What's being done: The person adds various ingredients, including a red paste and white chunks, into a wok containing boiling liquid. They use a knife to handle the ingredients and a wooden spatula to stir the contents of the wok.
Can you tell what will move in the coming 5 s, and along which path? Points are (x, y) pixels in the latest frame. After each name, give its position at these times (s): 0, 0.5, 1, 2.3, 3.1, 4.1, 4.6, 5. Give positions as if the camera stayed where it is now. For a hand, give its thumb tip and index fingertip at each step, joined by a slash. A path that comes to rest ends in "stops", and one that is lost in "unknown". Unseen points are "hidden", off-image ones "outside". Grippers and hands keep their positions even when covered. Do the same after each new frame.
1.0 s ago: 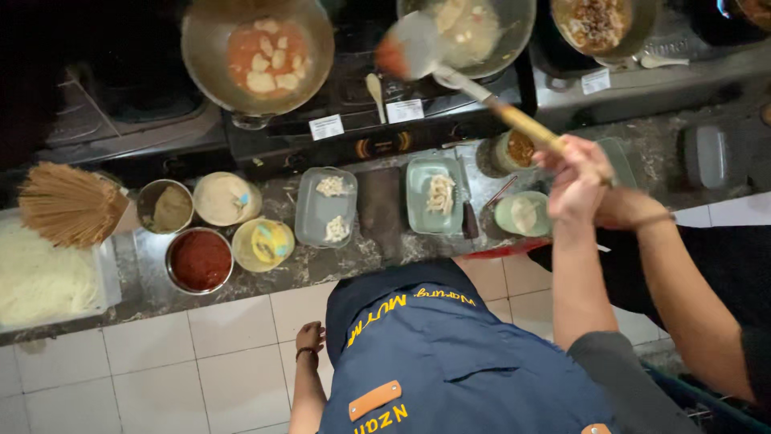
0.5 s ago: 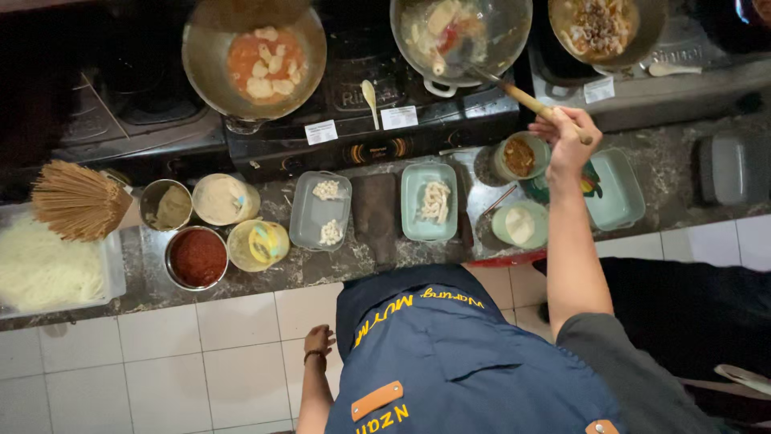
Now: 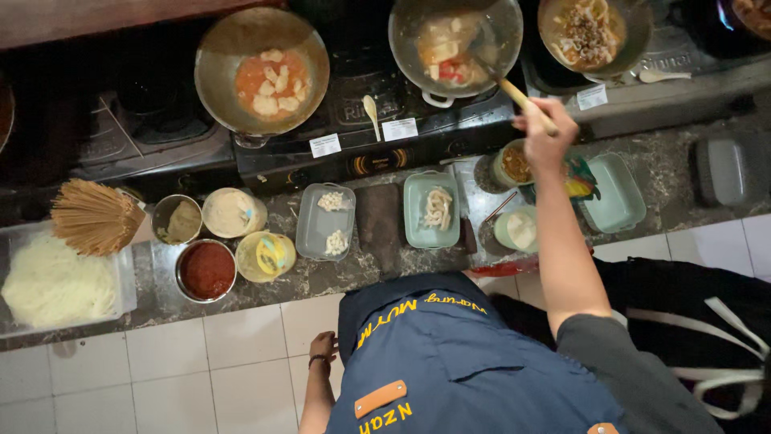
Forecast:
metal spatula with wooden handle: (507, 87) (508, 97) (490, 85) (523, 101) (466, 100) stops
green sauce pouch: (577, 181) (577, 181) (577, 181) (577, 181) (577, 181) hidden (559, 52) (540, 51)
left hand: (334, 326)/(337, 325) (331, 326)/(334, 324) (326, 327)/(330, 326) (319, 326)/(323, 326) (329, 338)/(333, 338) (370, 334)/(373, 336) (357, 316)/(360, 316) (357, 319)/(362, 321)
right hand: (533, 103)/(530, 101) (541, 109)/(538, 108) (518, 119)/(518, 106) (539, 122)/(541, 118) (557, 198)/(569, 201) unknown

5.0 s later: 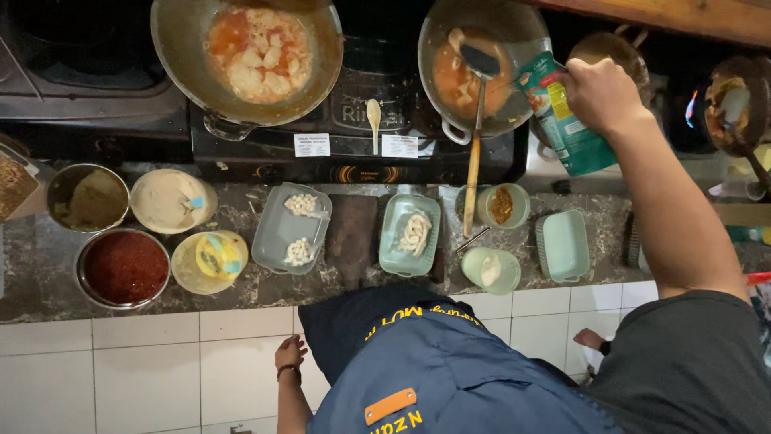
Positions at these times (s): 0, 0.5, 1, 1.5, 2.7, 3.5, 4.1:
green sauce pouch: (565, 117) (571, 112) (578, 97) (587, 94) (574, 116) (572, 115) (564, 98)
left hand: (298, 327)/(302, 327) (297, 325)/(300, 324) (357, 296)/(355, 290) (565, 111)/(583, 109) (568, 126)/(576, 127) (570, 124)/(572, 122) (565, 120)/(537, 105)
right hand: (557, 80)/(573, 80) (543, 106)/(563, 78) (549, 93)/(566, 71) (563, 71)/(575, 64) (558, 96)/(579, 91) (560, 88)/(575, 82) (607, 85)/(586, 58)

